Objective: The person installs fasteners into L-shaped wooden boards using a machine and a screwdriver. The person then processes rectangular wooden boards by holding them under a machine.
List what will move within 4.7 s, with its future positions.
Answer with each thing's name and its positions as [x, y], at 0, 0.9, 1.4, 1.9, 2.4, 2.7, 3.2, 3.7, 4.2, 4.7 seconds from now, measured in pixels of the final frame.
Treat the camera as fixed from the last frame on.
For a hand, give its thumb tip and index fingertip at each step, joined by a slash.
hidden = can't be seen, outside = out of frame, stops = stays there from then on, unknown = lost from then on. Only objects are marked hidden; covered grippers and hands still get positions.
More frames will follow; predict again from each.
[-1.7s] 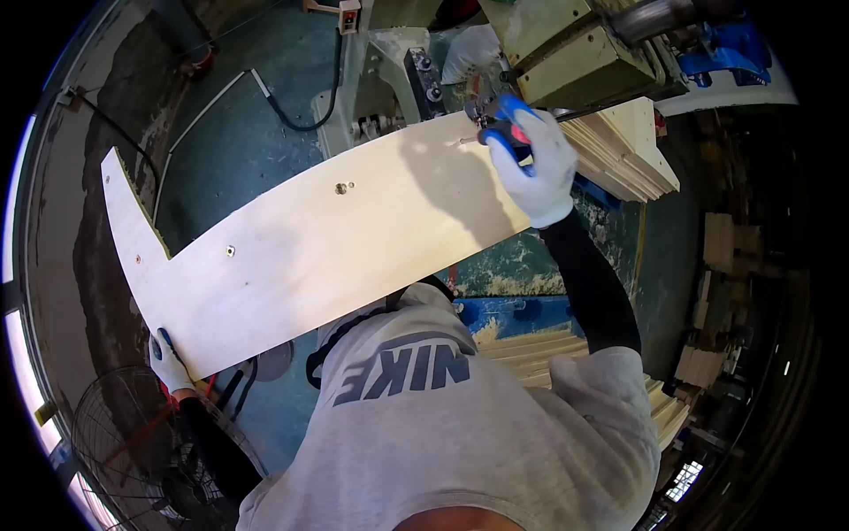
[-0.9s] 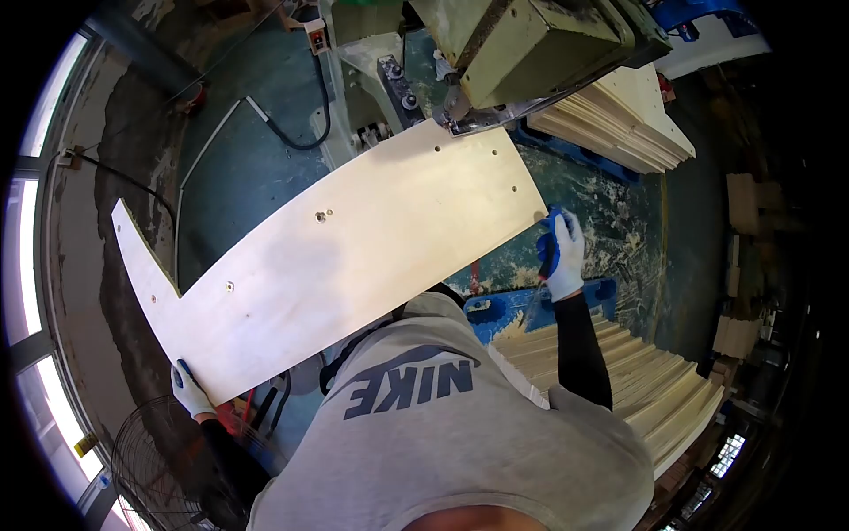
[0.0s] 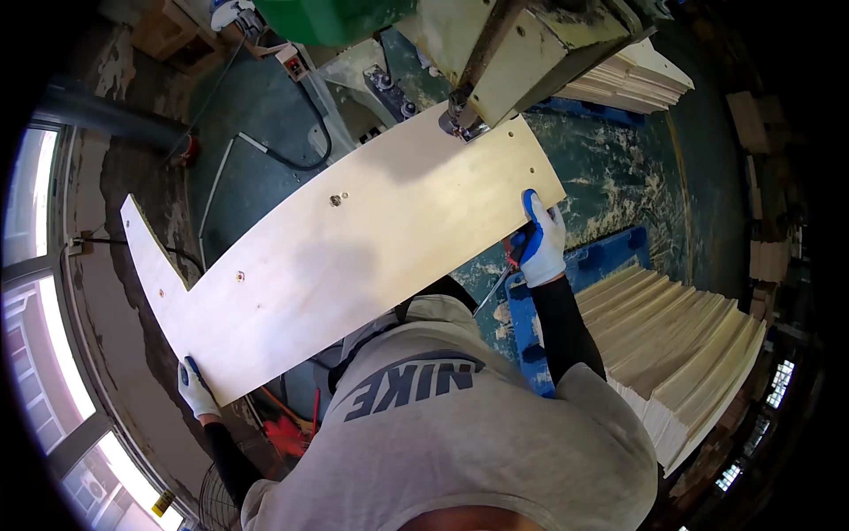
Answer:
L-shaped plywood board: [338, 252] [342, 257] [340, 252] [338, 248] [334, 268] [320, 269] [318, 263] [318, 258] [315, 252] [306, 261]
red and black screwdriver: [513, 259] [513, 259] [513, 267] [513, 268] [507, 287] [486, 276] [482, 265] [482, 267] [482, 270] [474, 272]
left hand: [185, 359]/[188, 353] [193, 362]/[194, 358] [186, 350]/[189, 345] [176, 342]/[180, 336] [181, 370]/[182, 366] [184, 392]/[184, 389] [184, 389]/[184, 384] [181, 376]/[183, 372] [177, 370]/[180, 365] [164, 389]/[166, 383]
right hand: [532, 195]/[531, 189] [533, 201]/[528, 196] [532, 204]/[529, 202] [530, 206]/[527, 204] [516, 227]/[512, 224] [491, 213]/[484, 212] [485, 198]/[481, 202] [486, 199]/[483, 203] [486, 206]/[482, 206] [480, 206]/[474, 209]

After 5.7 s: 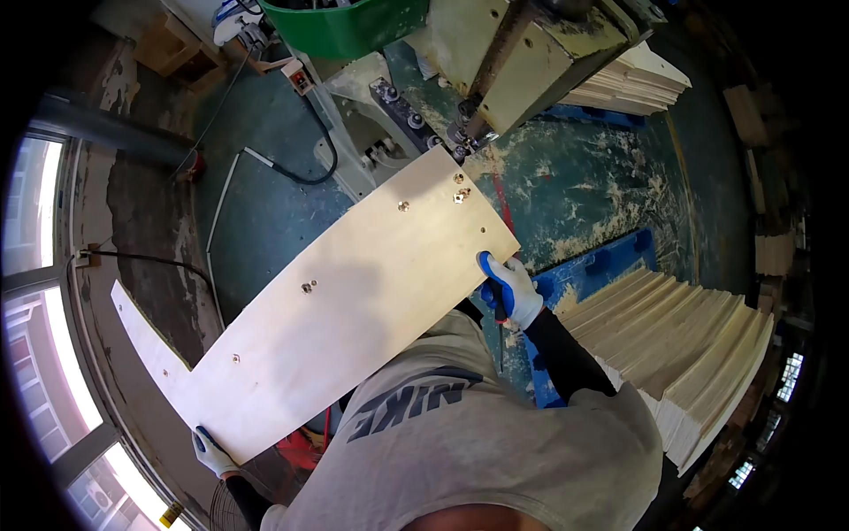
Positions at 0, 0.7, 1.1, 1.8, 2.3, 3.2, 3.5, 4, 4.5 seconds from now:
L-shaped plywood board: [325, 316] [331, 310] [334, 300] [342, 297] [342, 297] [335, 291] [340, 287] [344, 297] [343, 302]
red and black screwdriver: [500, 309] [500, 297] [530, 220] [541, 177] [476, 176] [464, 247] hidden [735, 235] [447, 250]
left hand: [196, 430]/[197, 426] [216, 428]/[215, 424] [225, 427]/[226, 423] [232, 425]/[234, 421] [232, 426]/[234, 421] [234, 426]/[237, 420] stops
right hand: [489, 256]/[479, 260] [488, 234]/[478, 243] [510, 214]/[517, 210] [451, 171]/[458, 158] [461, 181]/[460, 160] [443, 259]/[432, 234] unknown

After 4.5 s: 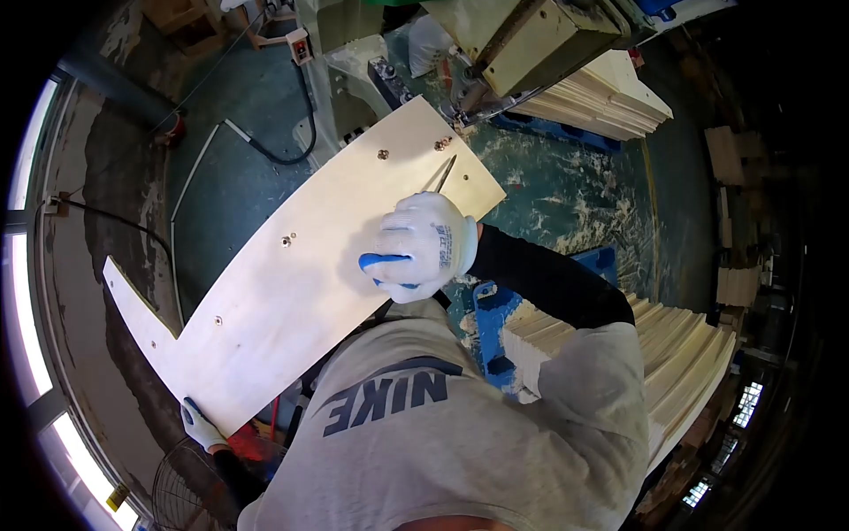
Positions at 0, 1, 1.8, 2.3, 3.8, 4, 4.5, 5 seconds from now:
L-shaped plywood board: [305, 276] [308, 281] [314, 275] [291, 291] [267, 305] [264, 309] [260, 322] [253, 317]
red and black screwdriver: [435, 192] [411, 173] [440, 171] [574, 201] [522, 207] [482, 222] [494, 199] [446, 235]
left hand: [185, 400]/[185, 397] [190, 405]/[192, 401] [194, 407]/[196, 402] [202, 394]/[202, 393] [249, 326]/[248, 338] [249, 329]/[246, 341] [243, 347]/[241, 359] [240, 335]/[236, 343]
right hand: [386, 277]/[377, 269] [379, 203]/[366, 190] [419, 183]/[413, 172] [624, 185]/[607, 181] [560, 193]/[556, 190] [522, 195]/[512, 195] [515, 201]/[509, 200] [450, 245]/[445, 231]

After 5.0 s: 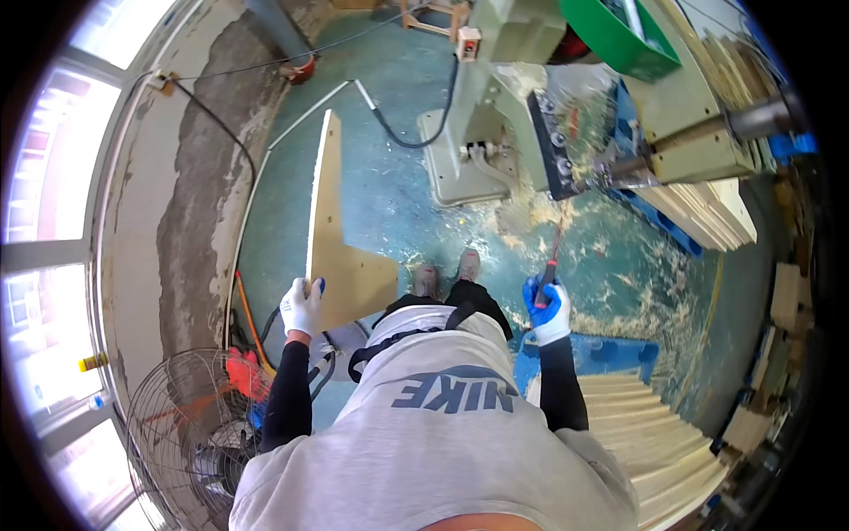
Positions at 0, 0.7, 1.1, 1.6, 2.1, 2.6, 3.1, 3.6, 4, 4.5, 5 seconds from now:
L-shaped plywood board: [338, 272] [339, 268] [380, 280] [410, 279] [417, 225] [440, 202] [422, 207] [400, 226] [388, 203] [393, 122] [392, 133]
red and black screwdriver: [548, 275] [521, 270] [541, 298] [551, 321] [567, 261] [578, 241] [567, 246] [542, 260] [526, 247] [507, 184] [578, 148]
left hand: [317, 283]/[309, 288] [206, 312]/[215, 317] [208, 313]/[215, 323] [199, 319]/[212, 318] [202, 301]/[214, 299] [221, 274]/[233, 281] [207, 280]/[218, 285] [192, 287]/[202, 293] [172, 257]/[182, 264] [230, 155]/[231, 172] [235, 131]/[237, 147]
right hand: [548, 285]/[547, 272] [532, 250]/[512, 242] [534, 282]/[535, 278] [535, 310]/[534, 300] [551, 247]/[550, 249] [566, 221]/[565, 227] [550, 228]/[551, 230] [526, 248]/[523, 246] [514, 229]/[512, 233] [500, 165]/[492, 166] [566, 155]/[595, 148]

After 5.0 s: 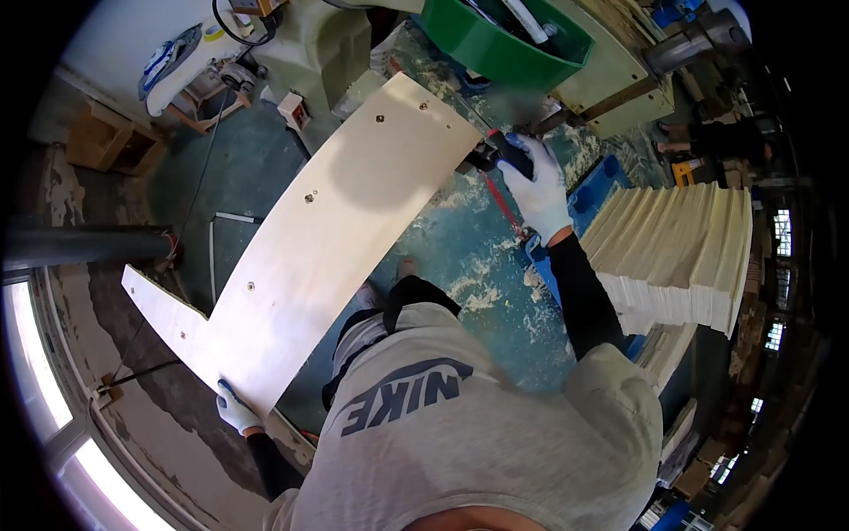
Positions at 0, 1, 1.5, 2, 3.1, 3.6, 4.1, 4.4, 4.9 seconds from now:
L-shaped plywood board: [316, 246] [312, 241] [314, 225] [324, 216] [415, 274] [623, 246] [715, 212] [698, 231] [710, 232]
red and black screwdriver: [507, 149] [453, 93] [456, 101] [471, 100] [628, 218] [778, 349] [762, 322] [737, 331] [737, 277]
left hand: [219, 382]/[232, 388] [210, 370]/[223, 377] [243, 317]/[246, 319] [298, 282]/[299, 283] [380, 279]/[376, 278] [593, 266]/[586, 229] [708, 213]/[705, 203] [702, 213]/[696, 203] [714, 224]/[712, 214]
right hand: [504, 164]/[518, 136] [440, 105]/[444, 78] [448, 118]/[460, 89] [460, 113]/[481, 103] [623, 237]/[649, 214] [780, 362]/[786, 367] [765, 314]/[775, 320] [751, 341]/[747, 325] [737, 291]/[742, 285]

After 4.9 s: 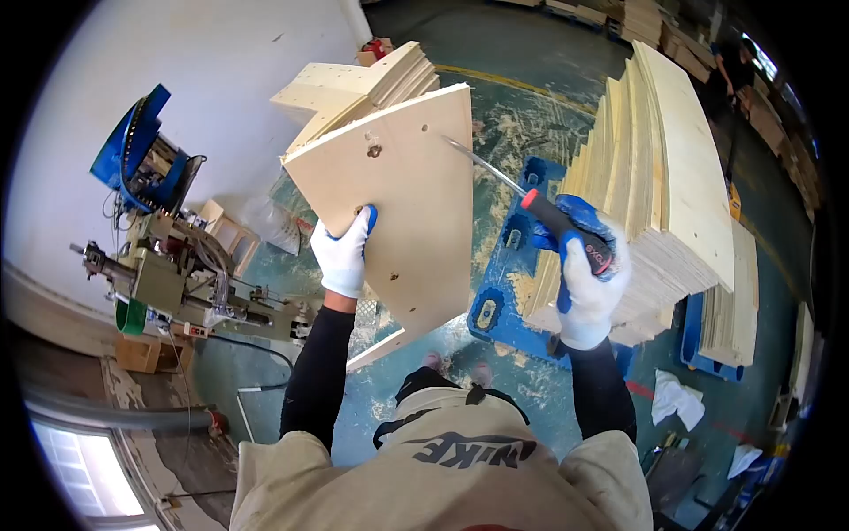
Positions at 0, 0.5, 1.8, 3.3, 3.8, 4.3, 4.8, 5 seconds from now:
L-shaped plywood board: [402, 219] [324, 291] [195, 419] [262, 442] [232, 413] [219, 412] [216, 410] [222, 417]
red and black screwdriver: [547, 212] [543, 197] [108, 334] hidden hidden hidden hidden hidden
left hand: [368, 213]/[359, 204] [302, 314]/[289, 302] [184, 442]/[176, 434] outside outside outside [218, 529]/outside outside
right hand: [562, 244]/[579, 212] [552, 200]/[564, 173] [220, 402]/[201, 375] [259, 375]/[258, 373] [229, 340]/[230, 339] [221, 344]/[224, 343] [219, 342]/[222, 341] [223, 353]/[225, 354]

